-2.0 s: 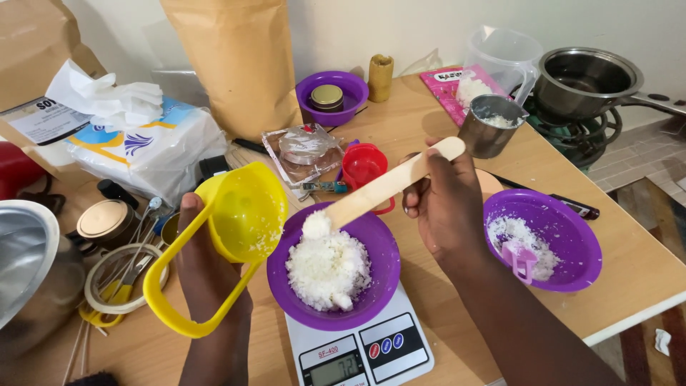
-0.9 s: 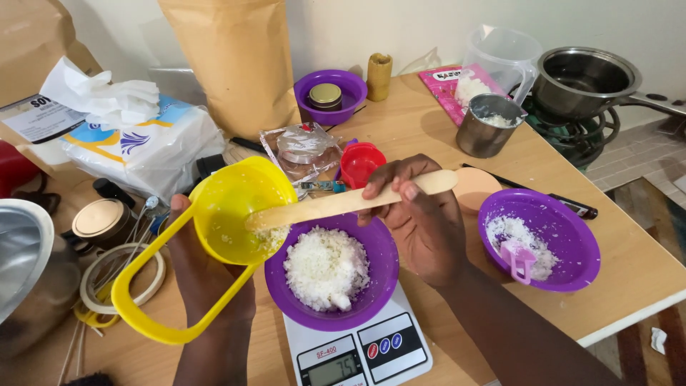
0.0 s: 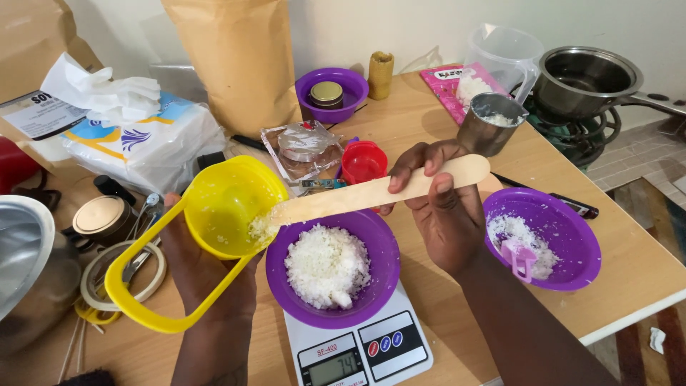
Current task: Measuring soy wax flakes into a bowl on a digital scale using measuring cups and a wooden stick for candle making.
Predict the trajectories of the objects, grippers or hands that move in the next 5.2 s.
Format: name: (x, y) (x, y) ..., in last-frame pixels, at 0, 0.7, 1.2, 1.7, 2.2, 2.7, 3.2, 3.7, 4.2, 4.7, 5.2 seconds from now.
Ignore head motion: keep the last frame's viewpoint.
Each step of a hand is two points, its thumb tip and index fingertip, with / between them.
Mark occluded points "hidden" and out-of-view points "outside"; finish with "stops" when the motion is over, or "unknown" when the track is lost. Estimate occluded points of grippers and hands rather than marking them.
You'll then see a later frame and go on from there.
yellow measuring cup: (226, 217) (237, 219) (252, 222) (250, 221) (231, 218) (225, 218) (222, 219) (250, 224) (260, 226) (269, 228) (273, 229)
flat wooden stick: (375, 193) (384, 181) (351, 189) (377, 179) (398, 170) (394, 174) (396, 175) (382, 185) (393, 180) (380, 197) (385, 193)
left hand: (167, 203)/(212, 187) (180, 202)/(218, 181) (207, 201)/(244, 190) (201, 203)/(235, 187) (176, 209)/(205, 187) (163, 216)/(191, 192) (168, 223)/(177, 204) (201, 205)/(238, 187) (226, 202)/(251, 200) (242, 201)/(268, 207) (247, 202)/(271, 212)
right hand: (439, 177)/(428, 175) (457, 147)/(432, 158) (398, 158)/(404, 171) (420, 146)/(421, 154) (442, 137)/(448, 144) (451, 136)/(442, 144) (464, 135)/(441, 145) (455, 150)/(432, 146) (441, 173)/(413, 171) (440, 177)/(415, 179) (450, 174)/(425, 175)

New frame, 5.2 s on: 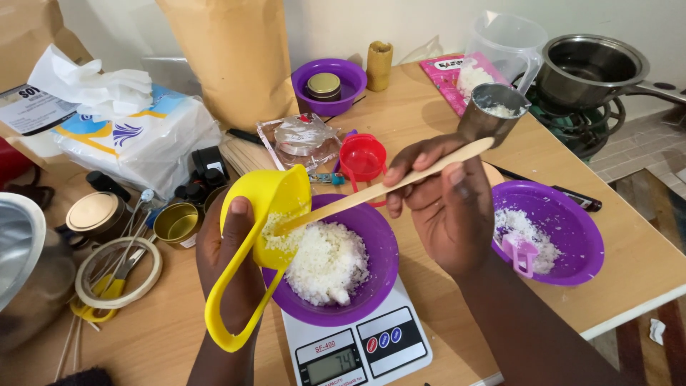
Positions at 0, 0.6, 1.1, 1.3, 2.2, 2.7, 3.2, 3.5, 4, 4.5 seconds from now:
yellow measuring cup: (266, 226) (267, 228) (265, 228) (264, 228) (269, 230) (267, 229) (257, 225) (251, 222) (217, 218) (161, 214)
flat wooden stick: (382, 188) (379, 196) (399, 189) (394, 188) (385, 193) (391, 191) (407, 176) (421, 171) (389, 178) (379, 189)
left hand: (238, 198)/(265, 208) (239, 201)/(268, 205) (235, 200)/(263, 203) (235, 201)/(263, 197) (247, 204)/(271, 214) (243, 201)/(268, 206) (224, 200)/(255, 201) (215, 200)/(244, 200) (159, 218)/(194, 184) (109, 221)/(164, 179)
right hand: (449, 168)/(423, 169) (445, 174)/(417, 176) (485, 159)/(442, 162) (475, 159)/(435, 163) (459, 163)/(423, 170) (468, 160)/(430, 167) (498, 154)/(452, 155) (507, 148)/(464, 152) (434, 133)/(431, 151) (414, 140)/(417, 152)

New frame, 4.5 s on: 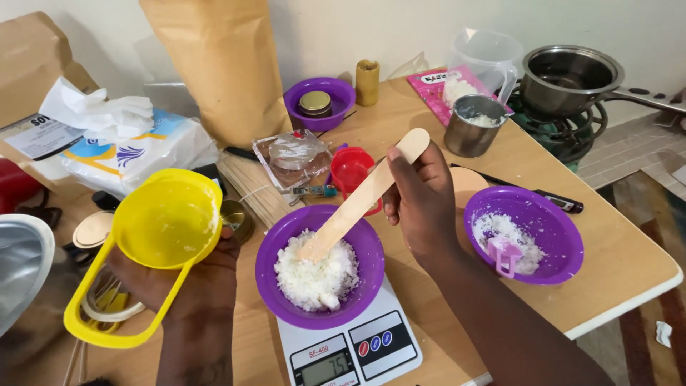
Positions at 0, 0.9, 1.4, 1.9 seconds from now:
yellow measuring cup: (163, 227) (169, 261) (200, 328) (199, 320)
left hand: (115, 235)/(165, 196) (132, 271)/(181, 238) (159, 332)/(228, 312) (173, 366)/(221, 338)

